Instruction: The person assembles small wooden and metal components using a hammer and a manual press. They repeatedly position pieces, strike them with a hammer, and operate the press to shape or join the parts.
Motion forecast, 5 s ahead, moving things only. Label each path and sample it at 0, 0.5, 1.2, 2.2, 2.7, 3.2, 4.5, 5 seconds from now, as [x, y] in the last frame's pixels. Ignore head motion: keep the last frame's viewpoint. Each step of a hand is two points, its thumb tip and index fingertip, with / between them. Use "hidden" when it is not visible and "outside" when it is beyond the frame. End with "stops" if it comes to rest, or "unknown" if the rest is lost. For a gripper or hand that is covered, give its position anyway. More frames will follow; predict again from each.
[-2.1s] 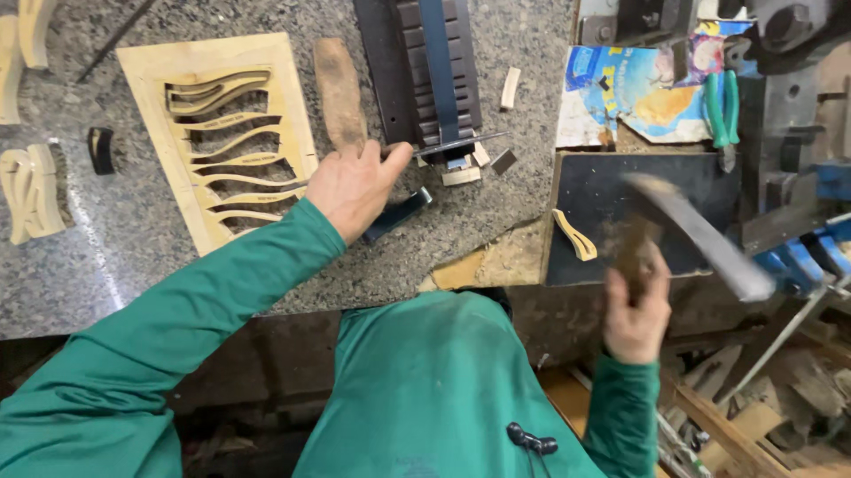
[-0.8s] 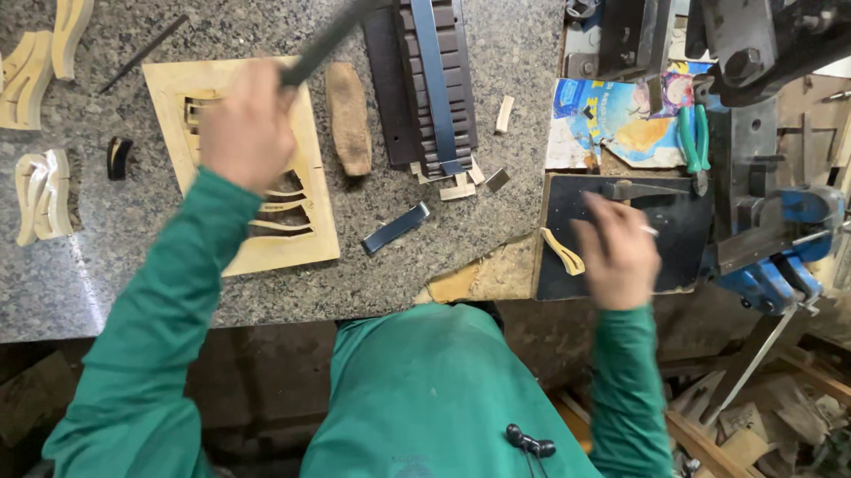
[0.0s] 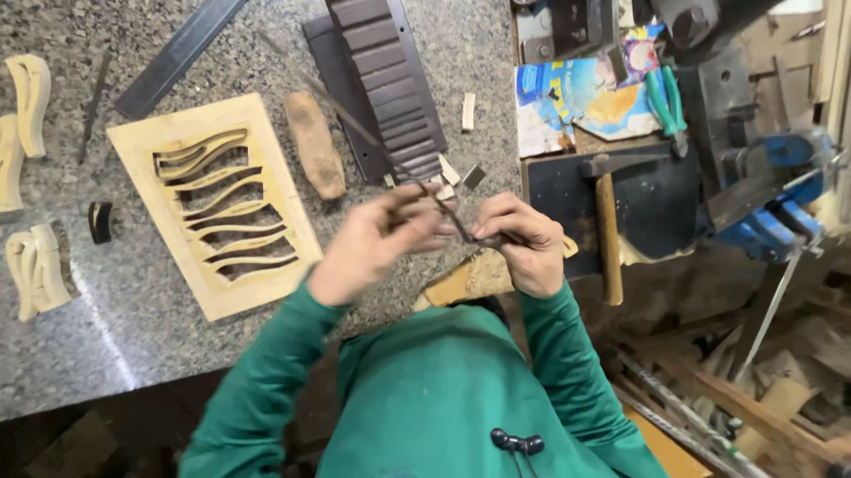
wooden-handled hammer: [606, 215] [606, 215] [606, 215] [606, 215] [606, 215] [606, 215] [647, 219] [679, 217]
long thin blue steel strip: [379, 146] [483, 270] [613, 304] [620, 332] [592, 305] [533, 257] [648, 271] outside
curved slotted wooden piece: [568, 246] [570, 244] [579, 294] [558, 294] [533, 257] [517, 239] [509, 252] [509, 252]
left hand: [426, 212]/[436, 188] [504, 272]/[502, 244] [591, 313]/[579, 269] [595, 324]/[579, 288] [551, 315]/[552, 297] [532, 257]/[548, 239] [608, 234]/[624, 225] [774, 131]/[789, 108]
right hand: [486, 243]/[481, 234] [564, 254]/[574, 236] [607, 319]/[605, 294] [603, 337]/[625, 316] [572, 290]/[580, 265] [556, 259]/[563, 234] [651, 256]/[650, 230] [657, 233]/[657, 210]

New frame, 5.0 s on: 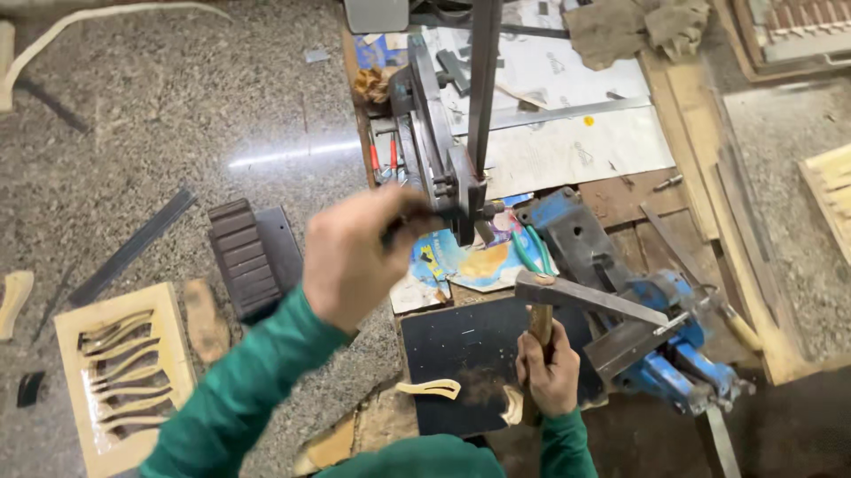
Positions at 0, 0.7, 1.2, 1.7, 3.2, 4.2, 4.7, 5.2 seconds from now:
wooden-handled hammer: [543, 316] [598, 201] [540, 104] [514, 102] [510, 325] [506, 321] [506, 321] [538, 349]
long thin blue steel strip: [412, 219] [414, 123] [414, 131] [421, 129] [330, 351] [366, 353] [363, 351] [432, 355]
curved slotted wooden piece: [429, 388] [429, 388] [429, 388] [429, 388] [429, 388] [432, 352] [425, 346] [422, 336]
left hand: [427, 225]/[421, 207] [445, 115]/[438, 108] [451, 118]/[433, 106] [452, 121]/[432, 108] [417, 347]/[425, 337] [416, 353]/[423, 332] [413, 353]/[423, 336] [440, 352]/[444, 345]
right hand: [528, 335]/[531, 312] [595, 220]/[602, 186] [560, 136]/[539, 92] [527, 131]/[505, 87] [485, 364]/[503, 323] [441, 355]/[437, 333] [445, 362]/[452, 323] [534, 381]/[552, 364]

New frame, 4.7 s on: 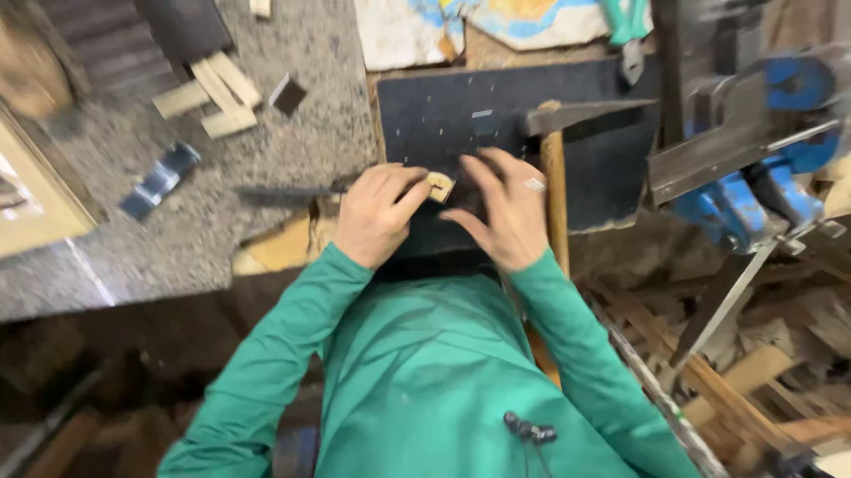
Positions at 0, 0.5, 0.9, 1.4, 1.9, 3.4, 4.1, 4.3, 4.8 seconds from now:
wooden-handled hammer: [555, 173] [594, 221] [628, 392] [650, 393] [708, 393] [636, 361] [553, 178] [569, 195] [569, 195]
long thin blue steel strip: [335, 193] [440, 230] [683, 337] [707, 297] [705, 298] [696, 325] [358, 213] [350, 213] [353, 180]
curved slotted wooden piece: [428, 185] [425, 175] [425, 175] [425, 175] [425, 175] [425, 175] [425, 175] [427, 160] [442, 165]
left hand: [410, 199]/[427, 178] [452, 224]/[460, 219] [687, 350]/[692, 343] [708, 303]/[703, 289] [703, 299]/[704, 289] [706, 339]/[708, 322] [439, 202]/[441, 197] [428, 186]/[433, 180] [425, 171]/[432, 147]
right hand: [454, 215]/[473, 164] [577, 265]/[611, 247] [607, 402]/[622, 392] [643, 398]/[670, 403] [708, 395]/[749, 406] [652, 391]/[706, 378] [521, 237]/[541, 185] [461, 188]/[447, 134] [466, 177]/[455, 148]

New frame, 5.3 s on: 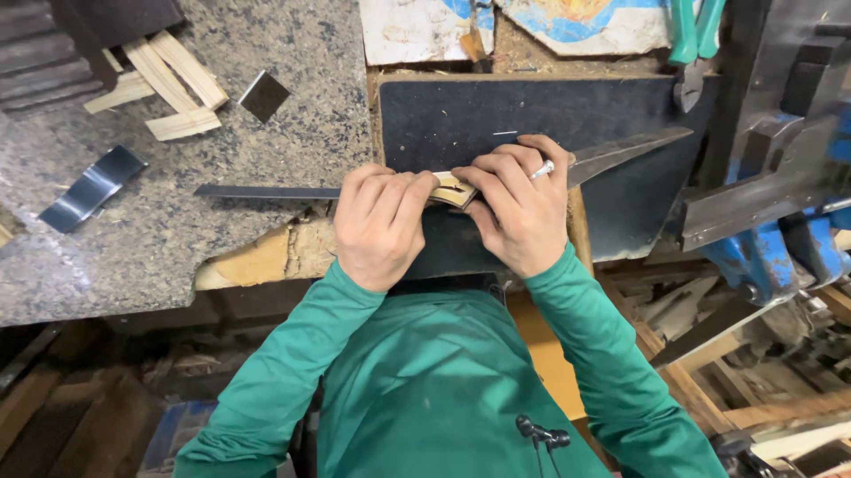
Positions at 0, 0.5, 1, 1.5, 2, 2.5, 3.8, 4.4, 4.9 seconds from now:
long thin blue steel strip: [330, 194] [346, 228] [338, 248] [328, 225] [314, 214] [330, 309] outside [827, 108] [825, 107]
curved slotted wooden piece: [441, 187] [456, 223] [453, 230] [442, 221] [433, 207] [438, 235] stops
long steel lever of the blue press: [711, 332] [711, 332] [711, 332] [711, 332] [711, 332] [711, 332] [658, 345] [642, 327] [649, 328]
left hand: [418, 196]/[429, 171] [433, 244]/[441, 235] [433, 243]/[441, 244] [429, 232]/[437, 213] [411, 221]/[419, 197] [440, 309]/[443, 301] outside [846, 106]/outside [814, 112]/outside
right hand: [469, 202]/[461, 170] [543, 279]/[599, 250] [515, 298]/[559, 269] [466, 237]/[469, 206] [463, 227]/[467, 195] [485, 305]/[500, 297] [659, 412]/[675, 417] [645, 373]/[660, 382] [648, 374]/[660, 383]

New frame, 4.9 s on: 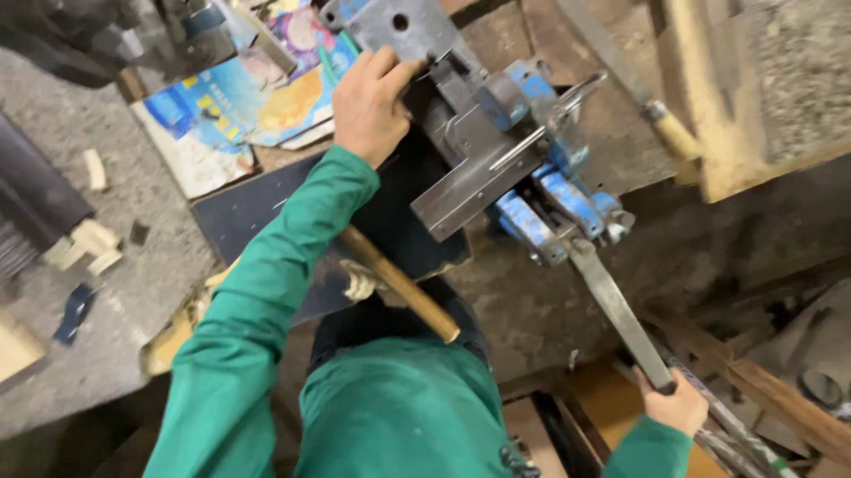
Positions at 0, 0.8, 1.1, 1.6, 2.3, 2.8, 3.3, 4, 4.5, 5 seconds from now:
long thin blue steel strip: [392, 90] [386, 86] [382, 97] [234, 323] [177, 307] [176, 290] [174, 288] [170, 298] [184, 328] [205, 315]
curved slotted wooden piece: [221, 276] [221, 276] [221, 276] [221, 276] [221, 276] [228, 239] [232, 240] [233, 252] [235, 261] [235, 261]
long steel lever of the blue press: [621, 316] [628, 313] [638, 317] [655, 301] stops
left hand: [399, 95]/[419, 62] [404, 79]/[414, 60] [414, 80]/[418, 59] [248, 306]/[250, 251] [222, 293]/[224, 282] [222, 255]/[209, 234] [221, 252]/[206, 236] [217, 275]/[194, 264] [251, 294]/[245, 301] [277, 263]/[263, 277]
right hand: [635, 366]/[660, 375] [646, 372]/[667, 375] [645, 384]/[672, 382] [450, 299]/[493, 265] [266, 279]/[246, 248] [264, 240]/[236, 224] [265, 240]/[237, 224] [266, 263]/[247, 253] [262, 289]/[255, 279] [280, 270]/[276, 268]

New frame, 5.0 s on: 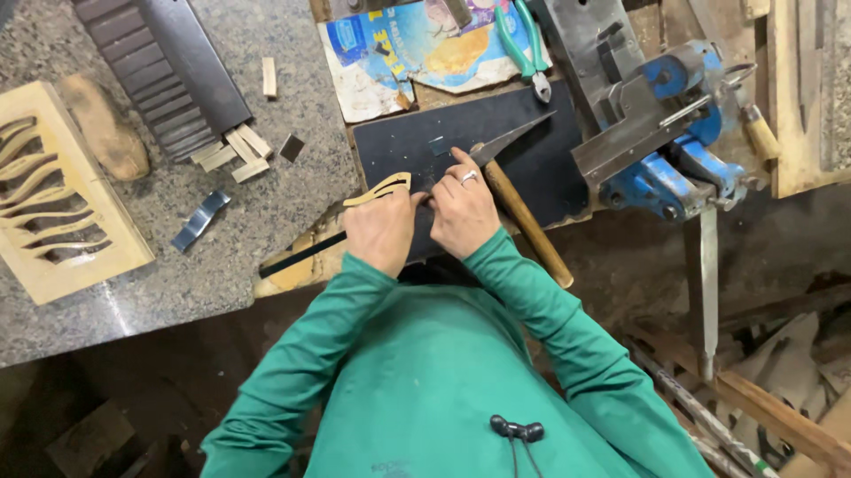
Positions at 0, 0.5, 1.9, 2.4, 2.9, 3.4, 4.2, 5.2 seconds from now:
long thin blue steel strip: [343, 236] [332, 225] [319, 216] [318, 218] [320, 219] [325, 219] [335, 215] [584, 63]
curved slotted wooden piece: [379, 190] [379, 190] [379, 168] [378, 169] [374, 169] [368, 175] [364, 175] [437, 179]
long steel lever of the blue press: [706, 285] [706, 285] [706, 285] [706, 285] [706, 285] [706, 285] [706, 285] [657, 322]
left hand: [424, 196]/[402, 209] [411, 180]/[391, 197] [375, 184]/[367, 154] [372, 189]/[366, 156] [375, 189]/[366, 155] [352, 211]/[347, 179] [347, 220]/[365, 189] [591, 75]/[624, 48]
right hand: [434, 201]/[436, 197] [425, 187]/[431, 183] [411, 184]/[393, 158] [412, 186]/[395, 162] [414, 186]/[394, 162] [416, 192]/[398, 165] [416, 194]/[398, 168] [684, 370]/[705, 369]

